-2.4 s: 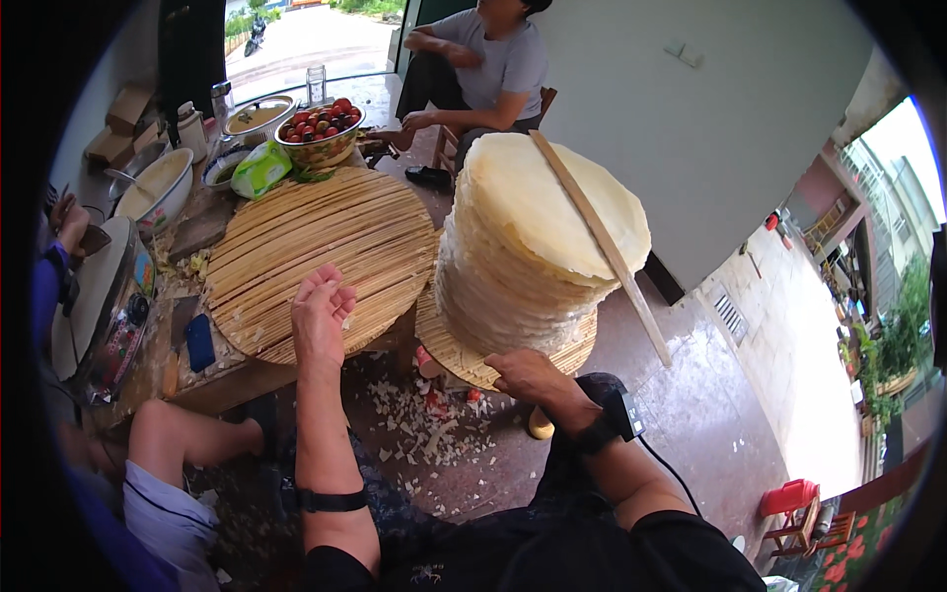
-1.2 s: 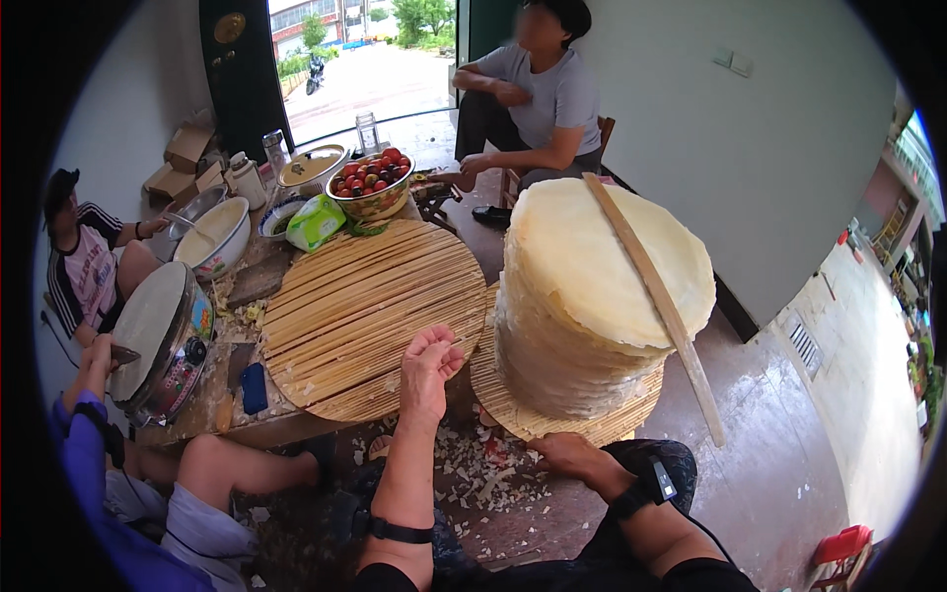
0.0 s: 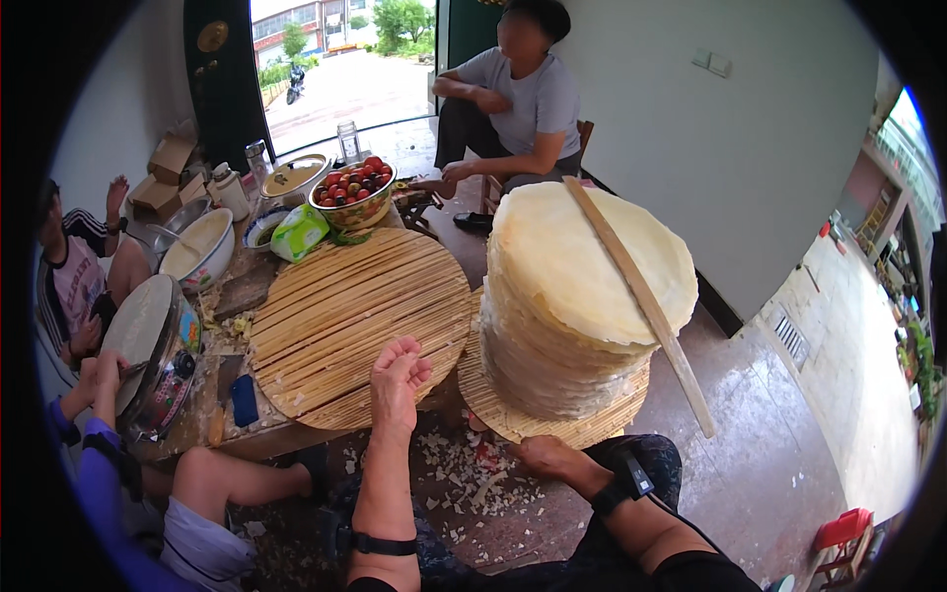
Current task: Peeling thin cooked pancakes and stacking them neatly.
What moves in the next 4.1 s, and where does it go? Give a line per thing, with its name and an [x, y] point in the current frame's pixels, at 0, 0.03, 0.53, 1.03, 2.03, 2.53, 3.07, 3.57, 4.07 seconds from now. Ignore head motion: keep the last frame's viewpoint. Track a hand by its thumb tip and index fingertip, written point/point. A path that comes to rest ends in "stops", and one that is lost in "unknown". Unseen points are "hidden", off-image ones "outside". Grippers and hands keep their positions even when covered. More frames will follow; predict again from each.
right hand: [517, 468]/[518, 456] [517, 468]/[518, 456] [519, 469]/[517, 456] [536, 466]/[522, 440] [685, 370]/[680, 327] [684, 372]/[677, 331] [684, 371]/[673, 331] stops

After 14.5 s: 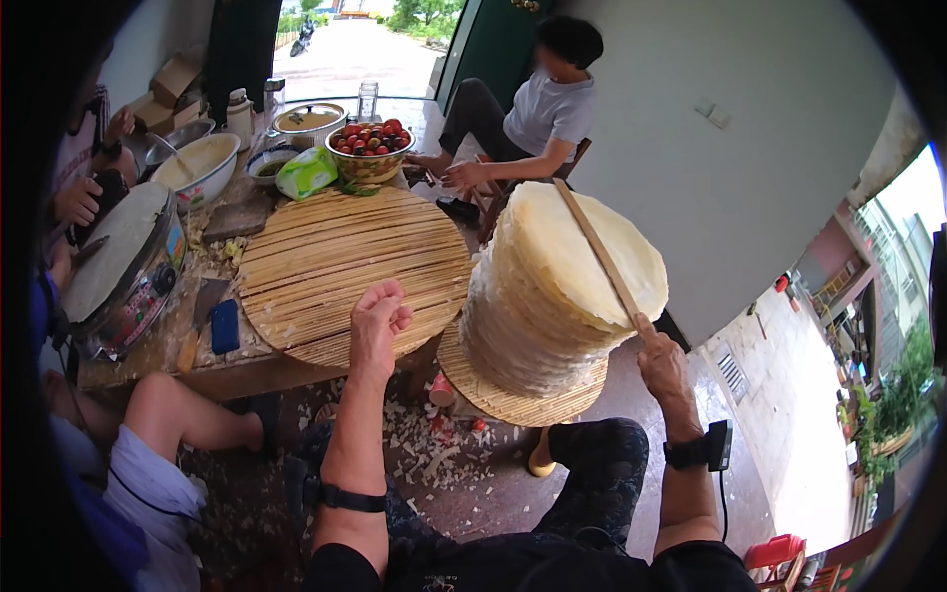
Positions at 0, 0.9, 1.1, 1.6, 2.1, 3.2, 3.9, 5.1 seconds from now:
left hand: [394, 296]/[398, 286] [364, 290]/[368, 278] [362, 287]/[365, 275] [373, 286]/[377, 277] [379, 285]/[383, 276] [383, 286]/[388, 278] [387, 288]/[391, 278] [380, 294]/[382, 285]

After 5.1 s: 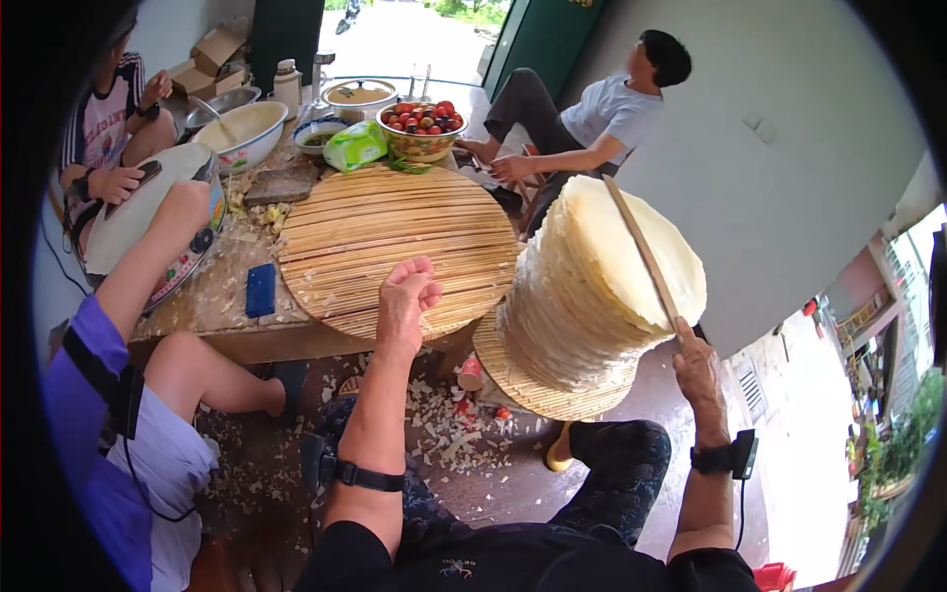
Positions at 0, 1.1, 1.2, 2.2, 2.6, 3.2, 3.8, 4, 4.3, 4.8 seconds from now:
right hand: [683, 356]/[682, 320] [683, 347]/[685, 318] [683, 347]/[685, 319] [682, 342]/[685, 338] [684, 341]/[688, 346] stops

